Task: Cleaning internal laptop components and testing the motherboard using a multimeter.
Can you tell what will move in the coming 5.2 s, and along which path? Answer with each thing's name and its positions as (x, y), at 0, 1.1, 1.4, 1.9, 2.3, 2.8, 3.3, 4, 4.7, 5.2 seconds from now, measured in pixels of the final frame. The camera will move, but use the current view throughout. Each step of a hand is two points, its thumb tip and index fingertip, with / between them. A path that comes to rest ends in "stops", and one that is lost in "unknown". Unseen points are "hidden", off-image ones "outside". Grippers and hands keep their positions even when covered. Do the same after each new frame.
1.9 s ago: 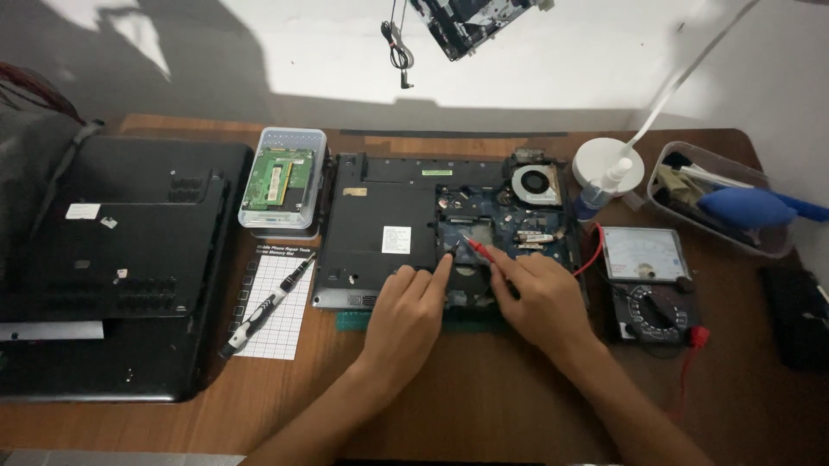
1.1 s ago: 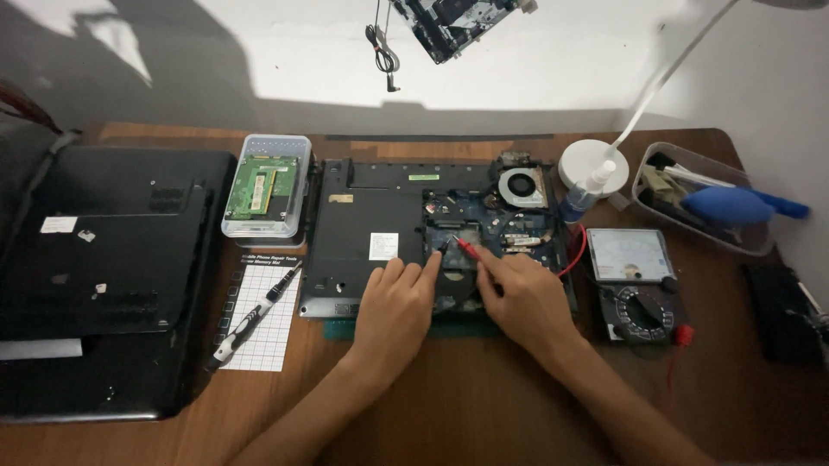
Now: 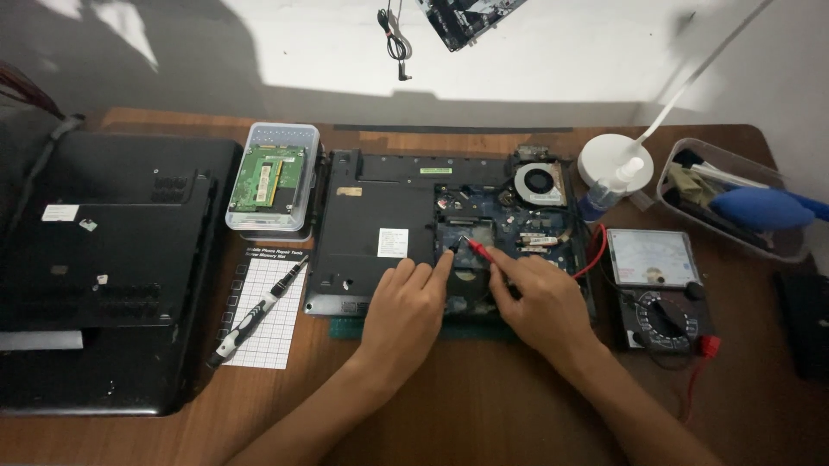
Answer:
red multimeter probe: (481, 250) (496, 241) (496, 243) (495, 243) (494, 244) (481, 222) (472, 212) stops
black multimeter probe: (453, 251) (471, 237) (472, 238) (470, 238) (465, 237) (445, 222) (433, 208) (442, 205) (442, 199) (441, 197)
left hand: (442, 285)/(449, 257) (456, 268)/(470, 244) (456, 272)/(469, 244) (454, 273)/(467, 245) (450, 273)/(462, 246) (434, 257)/(446, 229) (420, 234)/(430, 211) (425, 231)/(437, 210) stops
right hand: (493, 270)/(488, 253) (506, 258)/(501, 242) (504, 259)/(500, 245) (500, 258)/(497, 242) (499, 257)/(497, 240) (486, 237)/(486, 218) (478, 224)/(476, 209) (469, 223)/(469, 209) (468, 210)/(465, 206) (472, 215)/(470, 207)

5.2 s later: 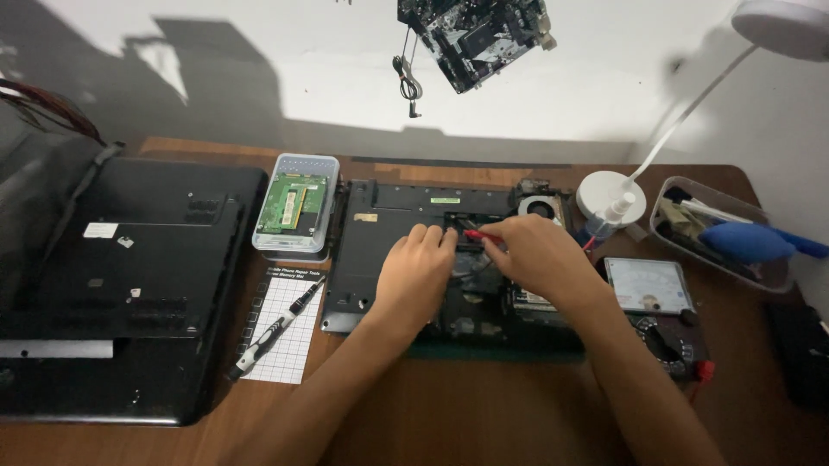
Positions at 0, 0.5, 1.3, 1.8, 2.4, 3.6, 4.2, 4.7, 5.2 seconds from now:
red multimeter probe: (484, 237) (482, 236) (513, 225) (508, 232) (509, 236) (516, 238) (521, 247) stops
black multimeter probe: (453, 225) (457, 224) (491, 221) (487, 228) hidden hidden hidden hidden hidden
left hand: (438, 255)/(448, 236) (434, 244)/(441, 254) (466, 232)/(479, 227) (463, 239)/(476, 234) (463, 243)/(477, 234) (459, 256)/(475, 235) (469, 261)/(487, 243) stops
right hand: (482, 242)/(480, 235) (484, 240)/(481, 234) (513, 230)/(509, 221) (509, 236)/(508, 240) (517, 244)/(512, 247) (525, 243)/(531, 263) (530, 255)/(532, 264) (528, 253)/(530, 262) (531, 254)/(541, 276)

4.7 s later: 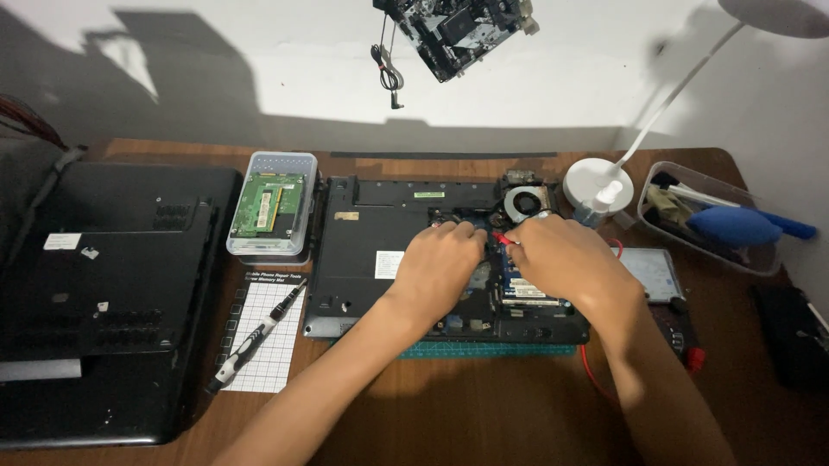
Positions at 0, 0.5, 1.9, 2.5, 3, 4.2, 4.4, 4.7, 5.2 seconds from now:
left hand: (459, 255)/(476, 239) (457, 256)/(476, 240) (472, 250)/(487, 237) (474, 252)/(488, 238) (473, 251)/(487, 240) (466, 254)/(483, 240) (466, 257)/(483, 242) (468, 259)/(486, 240) (476, 257)/(490, 237)
right hand: (515, 248)/(518, 256) (518, 248)/(529, 270) (524, 242)/(534, 266) (529, 243)/(543, 274) (524, 250)/(541, 278) (529, 249)/(532, 251) (529, 248)/(529, 243) (529, 248)/(528, 239) (528, 251)/(529, 250)

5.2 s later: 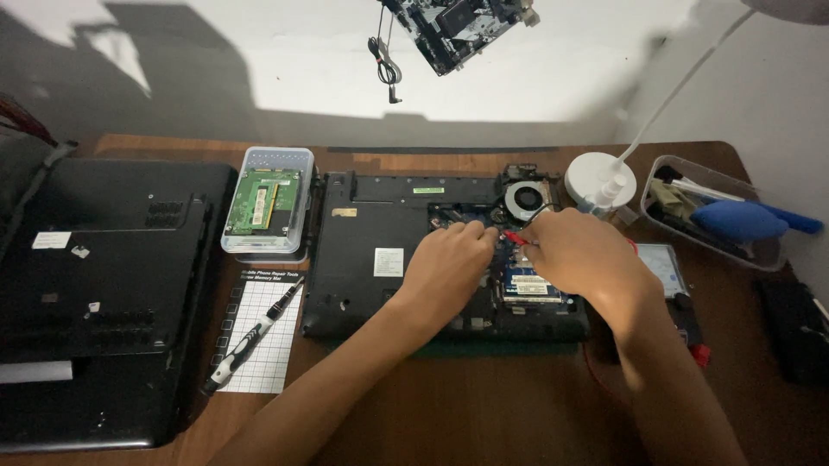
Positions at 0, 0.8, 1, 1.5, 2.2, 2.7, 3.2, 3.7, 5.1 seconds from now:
red multimeter probe: (518, 239) (523, 240) (523, 243) (524, 244) (524, 255) (525, 254) (523, 261) stops
left hand: (475, 254)/(490, 233) (481, 252)/(494, 235) (483, 253)/(497, 237) (481, 252)/(495, 237) (480, 263)/(488, 259) (480, 262)/(489, 259) (480, 267)/(496, 257) (473, 284)/(496, 260) (478, 280)/(497, 261)
right hand: (528, 248)/(530, 246) (536, 245)/(547, 266) (536, 250)/(551, 272) (536, 251)/(555, 275) (539, 259)/(562, 279) (538, 260)/(563, 278) (542, 259)/(564, 285) (539, 267)/(555, 286) (537, 269)/(550, 286)

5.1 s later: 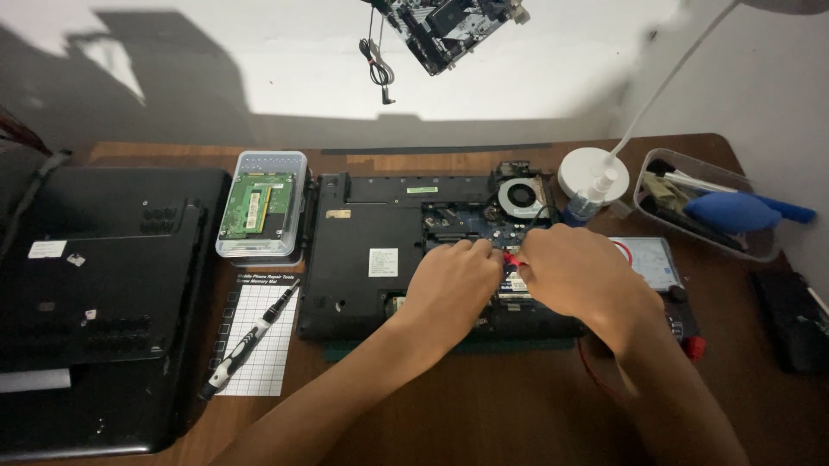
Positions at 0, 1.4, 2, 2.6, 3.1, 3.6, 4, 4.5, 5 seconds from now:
red multimeter probe: (514, 261) (519, 271) (520, 272) (519, 278) (520, 277) (519, 278) (529, 271) (535, 277) (536, 277)
left hand: (473, 278)/(491, 259) (479, 284)/(492, 273) (476, 297)/(494, 270) (476, 288)/(489, 277) (480, 285)/(490, 280) (479, 286)/(488, 281) (485, 287)/(502, 282) (493, 290)/(506, 286) (493, 287)/(504, 291)
right hand: (531, 266)/(544, 283) (535, 277)/(553, 292) (540, 278)/(552, 286) (538, 287)/(552, 296) (531, 289)/(546, 293) (531, 287)/(545, 286) (537, 275)/(540, 294) (546, 285)/(562, 300) (556, 284)/(570, 302)

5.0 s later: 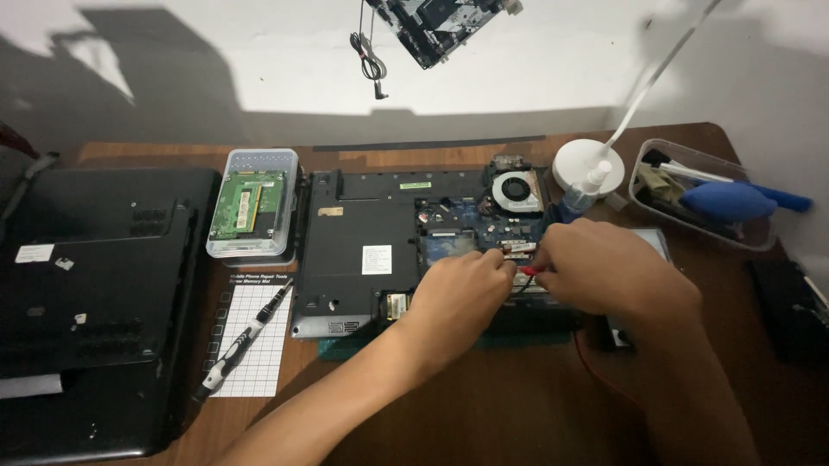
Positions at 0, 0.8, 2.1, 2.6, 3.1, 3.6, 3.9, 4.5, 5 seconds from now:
red multimeter probe: (530, 271) (526, 273) (526, 244) (523, 242) (525, 242) (520, 245) (523, 245) (522, 233) (518, 233)
black multimeter probe: (517, 272) (517, 274) (511, 246) (510, 246) (511, 245) (510, 249) (510, 248) (502, 237) (502, 236)
left hand: (487, 282)/(498, 285) (483, 284)/(497, 277) (489, 260)/(501, 243) (489, 260)/(503, 243) (489, 260)/(502, 243) (491, 261)/(501, 245) (491, 259)/(501, 243) (483, 241)/(492, 231) (480, 244)/(492, 232)
right hand: (549, 278)/(564, 296) (539, 274)/(560, 297) (543, 251)/(565, 279) (540, 249)/(555, 273) (537, 248)/(539, 253) (533, 256)/(548, 267) (540, 248)/(550, 262) (536, 243)/(553, 263) (533, 237)/(551, 262)

